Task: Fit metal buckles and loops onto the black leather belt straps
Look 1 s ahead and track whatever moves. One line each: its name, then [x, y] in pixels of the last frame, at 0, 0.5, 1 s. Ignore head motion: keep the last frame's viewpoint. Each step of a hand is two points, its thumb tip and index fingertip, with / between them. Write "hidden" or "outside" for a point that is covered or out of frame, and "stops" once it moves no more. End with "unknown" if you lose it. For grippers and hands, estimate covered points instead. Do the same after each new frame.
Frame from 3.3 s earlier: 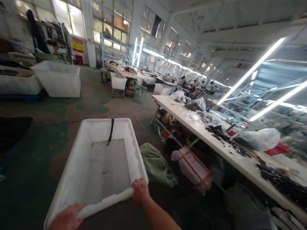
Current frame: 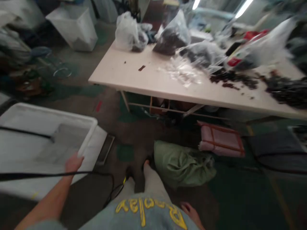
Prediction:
large white plastic bin cart: hidden [45, 149] [66, 161]

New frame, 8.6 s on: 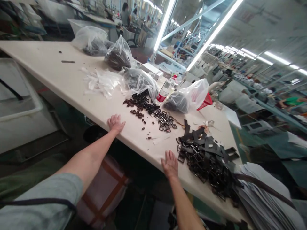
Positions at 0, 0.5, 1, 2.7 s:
left hand: [124, 121]/[120, 115] [123, 122]/[119, 116] [123, 122]/[119, 116] [170, 130]/[164, 128]
right hand: [164, 159]/[167, 152] [159, 162]/[165, 154] [158, 162]/[164, 153] [204, 160]/[205, 157]

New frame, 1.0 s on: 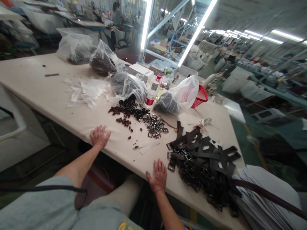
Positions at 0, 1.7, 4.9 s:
bunch of tan and white scrap strips: [204, 124] [204, 124] [292, 137]
left hand: [108, 133]/[104, 127] [156, 137]/[152, 135] [198, 159]/[193, 162]
right hand: [148, 172]/[155, 161] [193, 170]/[195, 164] outside

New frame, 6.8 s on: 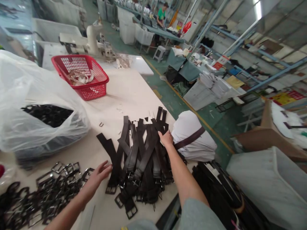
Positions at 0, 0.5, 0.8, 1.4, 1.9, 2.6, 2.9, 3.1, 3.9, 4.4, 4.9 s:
pile of black buckled belt straps: [141, 160] [141, 160] [141, 160] [141, 160] [141, 160] [141, 160] [138, 160] [137, 161] [124, 140] [123, 142] [127, 140]
pair of black straps, one white-backed: [161, 118] [161, 115] [161, 115] [151, 95] [140, 73] [131, 99] stops
left hand: [110, 165]/[108, 161] [110, 169]/[112, 159] [109, 170]/[112, 159] [109, 170]/[112, 159] [108, 169]/[112, 159] [109, 168]/[110, 159] [113, 172]/[110, 167] [121, 173]/[113, 167] [128, 161]/[130, 159] [132, 159]/[133, 157] [135, 151]/[137, 150]
right hand: [159, 132]/[169, 130] [158, 115]/[166, 116] [158, 114]/[168, 115] unknown

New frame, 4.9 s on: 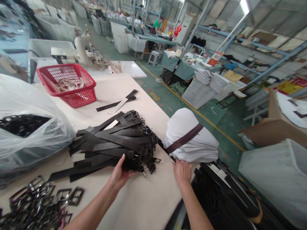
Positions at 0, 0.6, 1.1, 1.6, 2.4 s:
pile of black buckled belt straps: [115, 144] [119, 138] [127, 117] stops
single black buckled belt strap: [164, 149] [176, 169] [177, 157] [179, 135] [130, 134]
left hand: [126, 155]/[130, 155] [132, 143]/[136, 146] [141, 119]/[144, 122] [133, 176]/[136, 164] [135, 180]/[137, 173]
right hand: [174, 161]/[176, 162] [187, 195]/[182, 186] unknown

